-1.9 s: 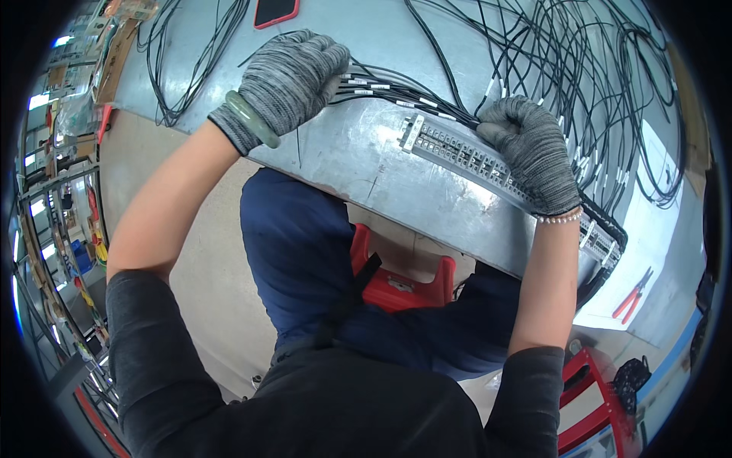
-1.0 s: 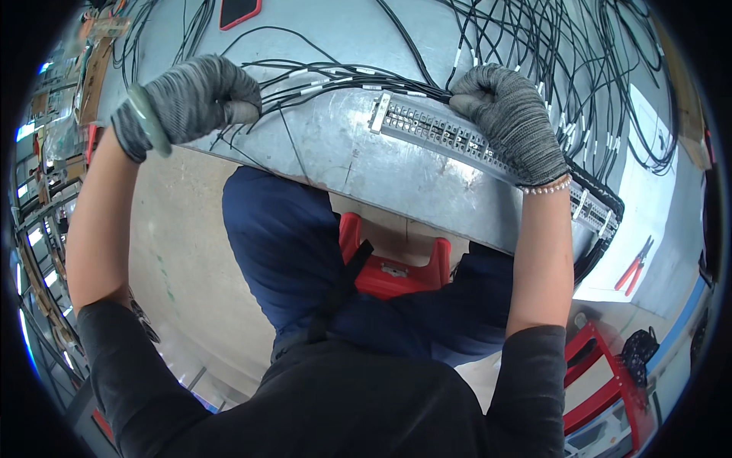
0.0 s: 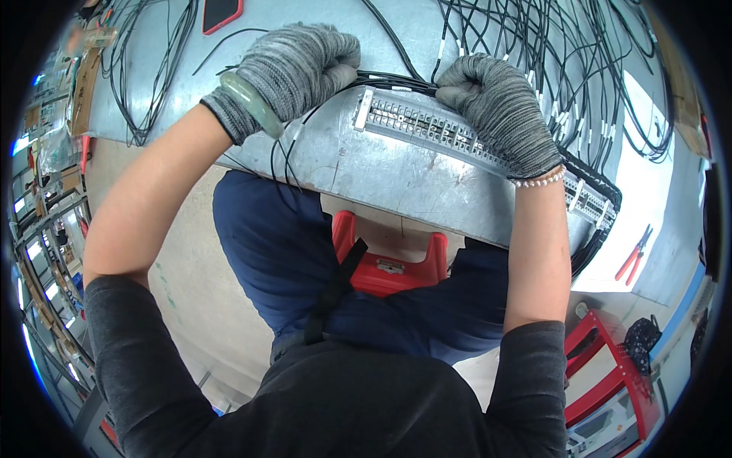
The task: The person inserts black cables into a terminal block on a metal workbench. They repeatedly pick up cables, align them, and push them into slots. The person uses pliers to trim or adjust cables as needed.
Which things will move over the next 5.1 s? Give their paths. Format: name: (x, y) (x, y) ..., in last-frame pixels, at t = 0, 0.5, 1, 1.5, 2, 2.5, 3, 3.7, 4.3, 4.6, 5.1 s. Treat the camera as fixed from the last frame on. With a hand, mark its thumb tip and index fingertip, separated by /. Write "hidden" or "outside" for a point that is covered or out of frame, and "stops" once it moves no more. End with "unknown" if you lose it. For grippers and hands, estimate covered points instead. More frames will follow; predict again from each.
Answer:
left hand: (353, 73)/(345, 67) (379, 53)/(377, 43) (337, 95)/(331, 92) outside (373, 2)/(358, 5) outside (375, 18)/(375, 36) (419, 42)/(403, 51) (442, 27)/(439, 35) outside outside/(426, 9)

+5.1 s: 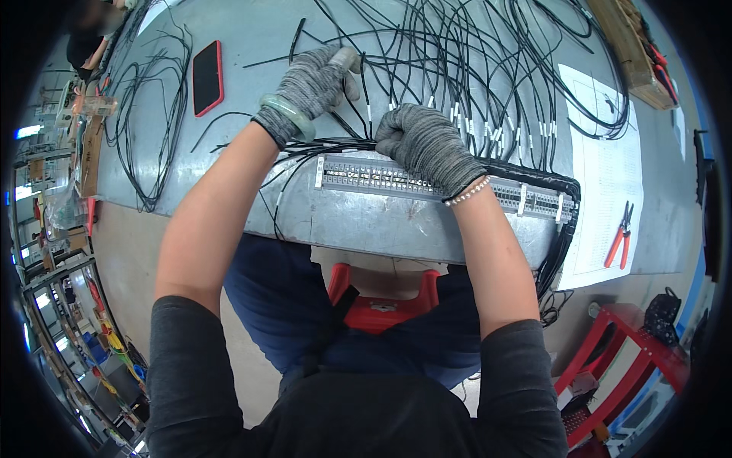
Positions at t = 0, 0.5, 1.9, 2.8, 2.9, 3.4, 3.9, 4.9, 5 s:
bundle of black cables with white labels: (349, 144) (344, 141) (344, 131) (360, 141) (361, 143) (370, 142) (368, 138) (366, 133) (371, 131)
left hand: (355, 50)/(360, 75) (349, 84)/(348, 98) (355, 113)/(353, 121) (341, 144)/(347, 129) (344, 146)/(348, 131) (360, 145)/(363, 127) (357, 146)/(361, 130) (357, 141)/(352, 130) (362, 142)/(356, 133)
right hand: (383, 149)/(388, 143) (376, 140)/(381, 135) (368, 141)/(368, 131) (379, 140)/(383, 133) (379, 147)/(382, 143) (385, 148)/(389, 138) (382, 145)/(389, 136) (378, 144)/(387, 132) (379, 143)/(390, 129)

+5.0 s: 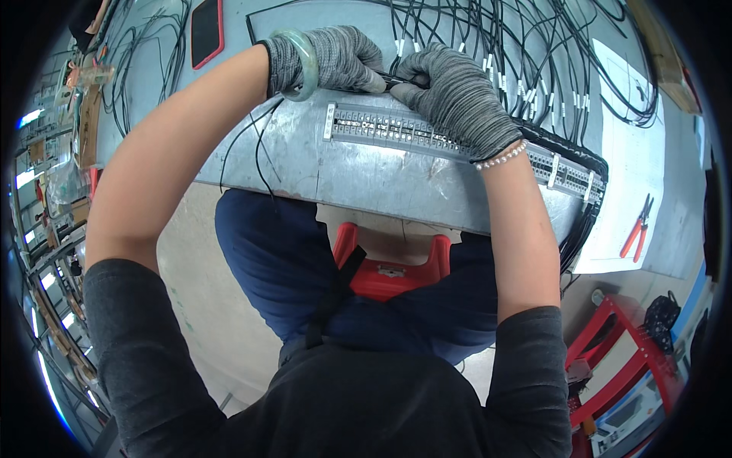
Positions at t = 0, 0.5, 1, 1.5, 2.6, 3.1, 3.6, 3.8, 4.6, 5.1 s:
left hand: (379, 92)/(372, 82) (356, 93)/(350, 85) (381, 87)/(371, 72) (375, 62)/(375, 47) (387, 87)/(375, 83) (362, 73)/(368, 67) (351, 77)/(368, 81) (365, 71)/(376, 72) (378, 97)/(362, 88) (382, 95)/(369, 79)
right hand: (399, 93)/(411, 80) (397, 92)/(407, 77) (396, 90)/(407, 77) (394, 91)/(409, 80) (396, 87)/(405, 72) (396, 85)/(405, 75) (394, 88)/(409, 76) (394, 89)/(412, 77) (394, 72)/(409, 75) (389, 49)/(413, 54)

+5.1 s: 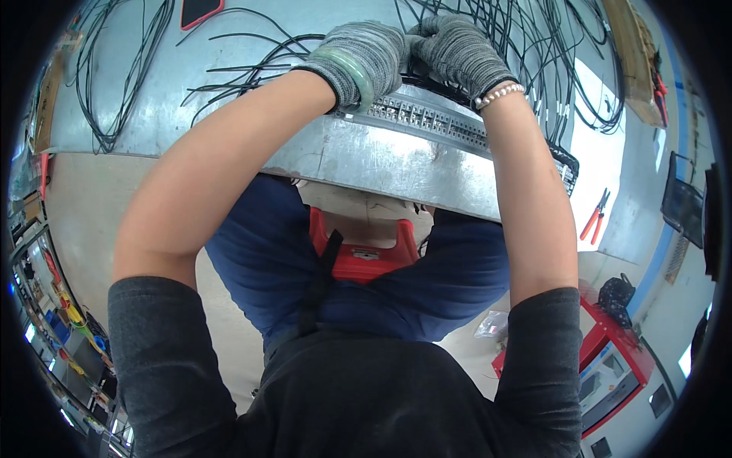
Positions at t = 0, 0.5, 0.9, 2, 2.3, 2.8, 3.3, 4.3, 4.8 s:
bundle of black cables with white labels: (412, 80) (411, 79) (411, 79) (414, 78) (404, 71) (433, 84) (433, 84) (391, 70) (373, 66)
left hand: (393, 80)/(379, 63) (387, 78)/(377, 67) (385, 81)/(374, 66) (388, 75)/(382, 65) (392, 74)/(386, 61) (511, 164)/(513, 139) (511, 202)/(528, 179) (402, 53)/(391, 47) outside
right hand: (404, 38)/(421, 47) (406, 37)/(418, 48) (408, 47)/(420, 58) (425, 80)/(431, 79) (459, 28)/(427, 42) (465, 27)/(448, 35) (500, 24)/(485, 29) (412, 80)/(407, 76) (410, 81)/(408, 74)

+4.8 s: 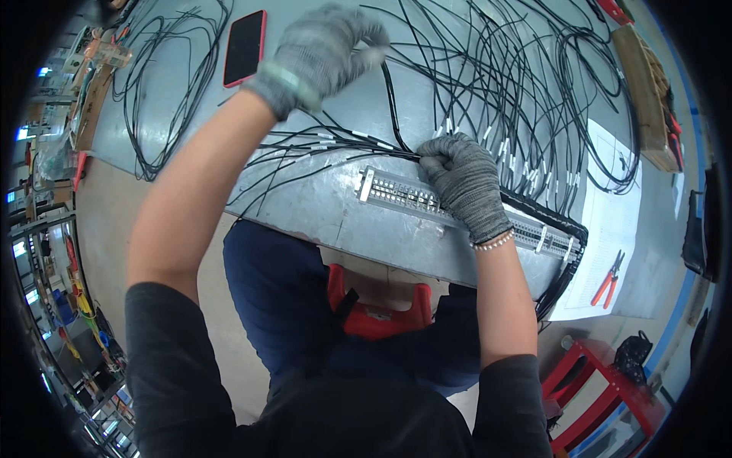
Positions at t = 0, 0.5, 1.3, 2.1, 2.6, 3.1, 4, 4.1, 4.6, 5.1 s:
left hand: (376, 50)/(372, 34) (318, 136)/(320, 127) (318, 122)/(329, 113) (342, 141)/(352, 131) (346, 139)/(350, 129) (329, 125)/(331, 118) (327, 124)/(335, 102) (330, 119)/(332, 99) (305, 142)/(312, 130) (348, 93)/(347, 74)

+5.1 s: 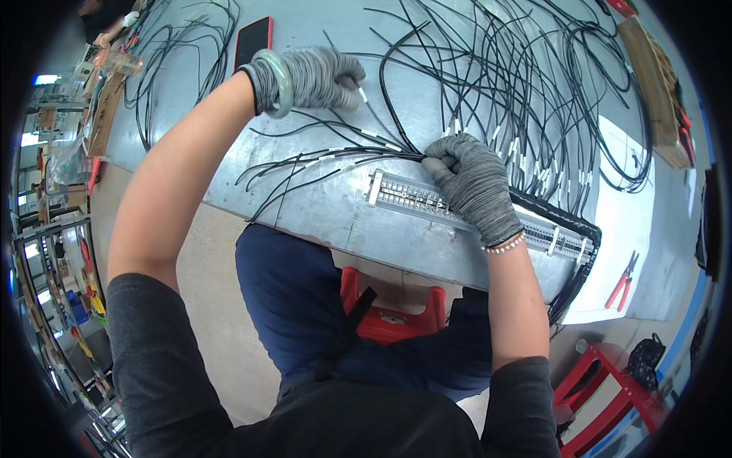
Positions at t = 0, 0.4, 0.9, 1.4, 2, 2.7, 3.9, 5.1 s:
bundle of black cables with white labels: (395, 153) (404, 154) (410, 154) (417, 158) (410, 155) (392, 154) (402, 154) (415, 155)
left hand: (356, 97)/(355, 78) (424, 69)/(409, 48) (411, 127)/(401, 131) (444, 126)/(429, 119) (442, 105)/(434, 107) (309, 161)/(310, 148) (332, 165)/(331, 155) (351, 181)/(357, 170)
right hand: (429, 164)/(433, 157) (433, 162)/(434, 156) (432, 160)/(431, 156) (434, 159)/(433, 155) (435, 159)/(432, 155) (435, 164)/(438, 155) (444, 159)/(447, 152) (448, 136)/(459, 127)

